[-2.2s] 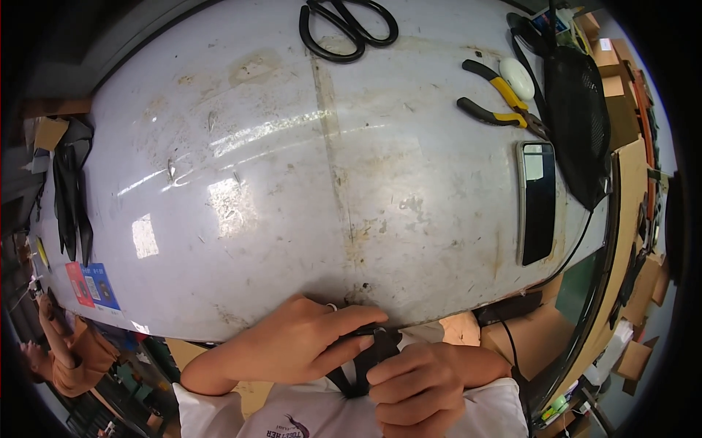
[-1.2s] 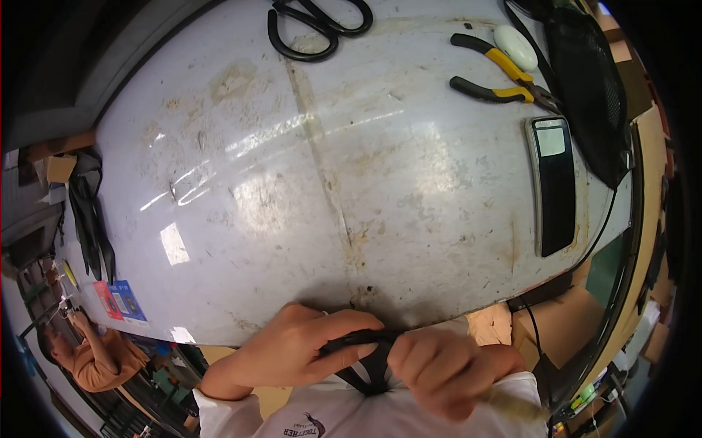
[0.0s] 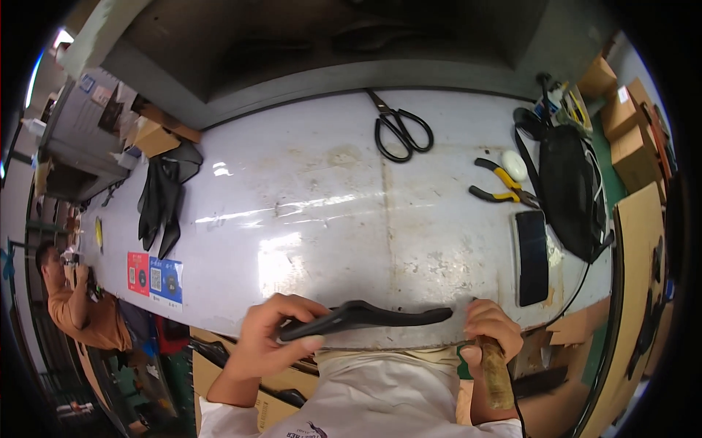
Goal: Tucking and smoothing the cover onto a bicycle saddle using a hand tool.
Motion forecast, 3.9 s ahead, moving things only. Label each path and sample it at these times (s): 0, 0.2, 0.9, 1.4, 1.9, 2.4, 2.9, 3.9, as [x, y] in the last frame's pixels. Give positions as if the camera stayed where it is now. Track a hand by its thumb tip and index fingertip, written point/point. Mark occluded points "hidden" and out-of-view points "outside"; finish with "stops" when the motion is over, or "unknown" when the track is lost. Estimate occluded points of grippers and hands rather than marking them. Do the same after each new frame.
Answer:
black bicycle saddle: [362, 316] [394, 323] [402, 334] [357, 324] [357, 332] stops
scraper with tape-wrapped handle: [493, 359] [493, 386] [436, 393] [433, 402] [405, 403] [390, 391] [390, 395] [393, 384]
left hand: [320, 338]/[319, 317] [368, 343]/[377, 317] [382, 363]/[393, 340] [349, 352]/[330, 342] [356, 363]/[358, 333] [342, 369]/[367, 329] [343, 374]/[365, 326] [335, 361]/[351, 328]
right hand: [458, 358]/[467, 330] [455, 401]/[467, 363] outside/[422, 425] outside outside outside/[378, 425] outside/[381, 428] [381, 425]/[376, 409]

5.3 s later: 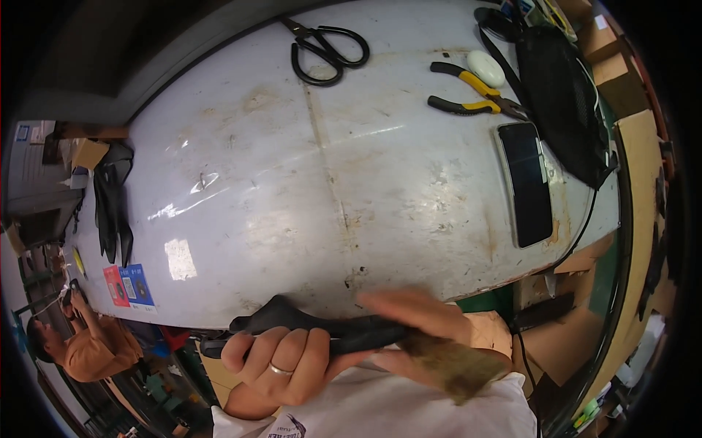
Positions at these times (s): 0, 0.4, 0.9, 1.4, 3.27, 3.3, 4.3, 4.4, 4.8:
black bicycle saddle: [313, 328] [276, 343] [287, 341] [278, 340] [377, 335] [377, 336] [376, 335] [374, 332] [393, 333]
scraper with tape-wrapped handle: [444, 361] [439, 383] [403, 392] [386, 404] [402, 383] [401, 384] [462, 383] [445, 396] [439, 406]
left hand: [358, 342]/[312, 341] [314, 368]/[266, 351] [307, 365]/[259, 359] [288, 365]/[248, 354] [373, 331]/[376, 301] [371, 330]/[376, 301] [364, 321]/[361, 301] [364, 321]/[362, 307] [398, 332]/[397, 302]
right hand: [382, 358]/[380, 306] [362, 377]/[358, 346] [332, 369]/[380, 335] [336, 385]/[369, 374] [362, 437]/[377, 414] outside/[378, 418] [384, 382]/[394, 364] [397, 408]/[407, 383] outside/[424, 434]

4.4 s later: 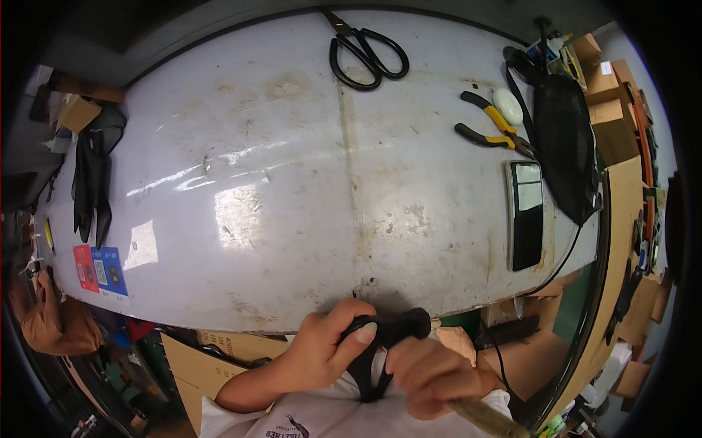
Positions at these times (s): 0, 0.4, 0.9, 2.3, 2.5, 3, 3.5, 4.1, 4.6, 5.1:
black bicycle saddle: [380, 342] [396, 344] [404, 351] [413, 354] [414, 352] [417, 354] [416, 358] [419, 338] [431, 329] [394, 336]
scraper with tape-wrapped handle: [461, 401] [451, 411] [459, 415] [425, 426] [409, 421] [399, 427] [515, 380] [474, 384] [511, 372] [444, 428]
left hand: [371, 331]/[369, 317] [401, 343]/[402, 314] [409, 356]/[387, 344] [407, 373]/[380, 363] [401, 372]/[379, 363] [405, 371]/[386, 362] [404, 385]/[418, 363] [416, 385]/[413, 333] [446, 380]/[445, 332] [392, 368]/[388, 328]
right hand: [415, 415]/[424, 390] outside/[442, 437] [420, 429]/[436, 405] outside outside outside [462, 395]/[455, 341] [415, 384]/[457, 327] [446, 386]/[470, 340] outside

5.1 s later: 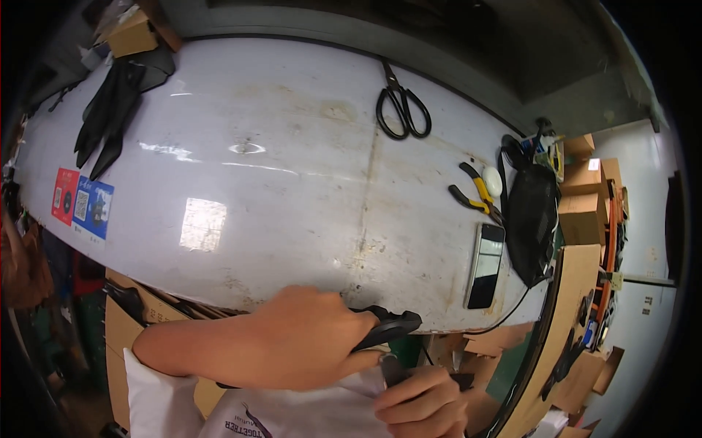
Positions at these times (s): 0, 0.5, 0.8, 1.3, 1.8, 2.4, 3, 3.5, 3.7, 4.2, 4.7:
black bicycle saddle: [375, 331] [393, 329] [391, 330] [377, 328] [367, 327] [343, 341] [373, 340] [409, 318] [404, 329] [397, 336] [421, 302]
scraper with tape-wrapped handle: [417, 411] [413, 407] [444, 404] [419, 398] [451, 398] [424, 394] [390, 417] [376, 421] [427, 412] [471, 388] [434, 415]
left hand: [373, 356]/[369, 326] [373, 359]/[362, 339] [372, 362]/[364, 338] [368, 357]/[370, 327] [375, 360]/[364, 330] [297, 377]/[329, 328] [316, 401]/[336, 361] [354, 376]/[382, 328] [346, 380]/[372, 335] [344, 389]/[374, 340] [382, 372]/[403, 310]
right hand: outside outside outside/[437, 435] outside/[410, 428] [425, 437]/[428, 414] [397, 437]/[411, 416] outside outside outside/[416, 420] [442, 426]/[459, 400] outside/[433, 430]

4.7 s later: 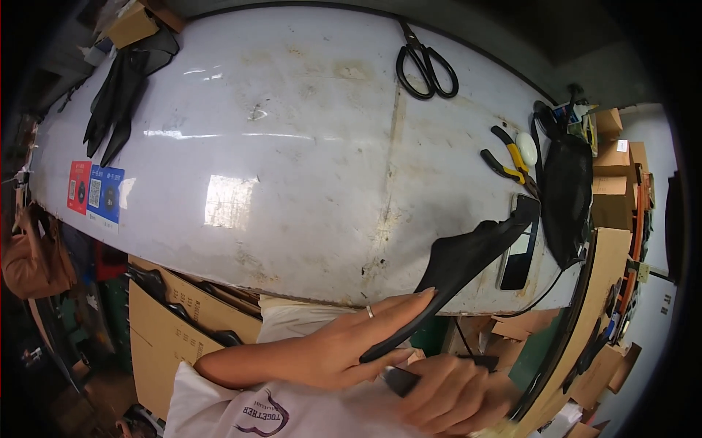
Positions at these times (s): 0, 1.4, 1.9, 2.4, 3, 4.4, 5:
black bicycle saddle: [450, 279] [340, 336] [365, 322] [358, 328] [347, 335] [327, 318] [332, 331]
scraper with tape-wrapped handle: [455, 411] [457, 399] [396, 371] [412, 366] [418, 344] [444, 356] [429, 212]
left hand: [403, 358]/[429, 288] [372, 336]/[388, 314] [387, 330]/[389, 312] [376, 328]/[379, 324] [364, 340]/[374, 327] [341, 325]/[365, 312] [251, 308]/[311, 295]
right hand: outside/[452, 428] outside/[467, 411] outside/[384, 412] [387, 435]/[398, 410] [396, 425]/[399, 406] [438, 411]/[422, 389] [414, 291]/[464, 246]

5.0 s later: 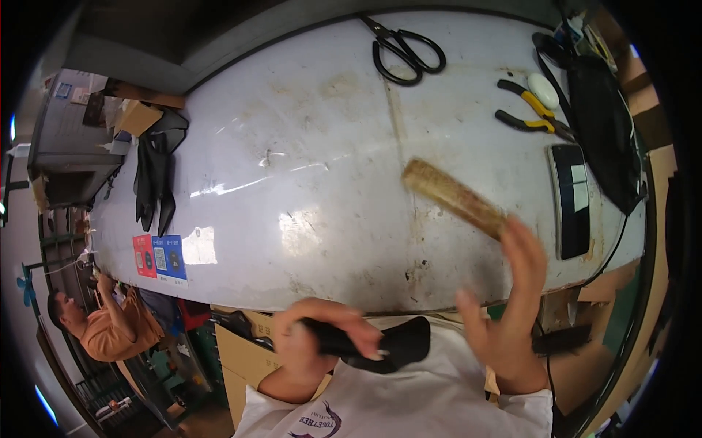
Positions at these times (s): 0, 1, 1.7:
black bicycle saddle: [371, 344] [370, 273] [389, 305]
scraper with tape-wrapped handle: [461, 201] [458, 182] [458, 182]
left hand: [291, 332]/[350, 313] [435, 314]/[368, 233] [384, 300]/[347, 264]
right hand: [461, 288]/[499, 230] [426, 308]/[444, 287] [377, 354]/[386, 290]

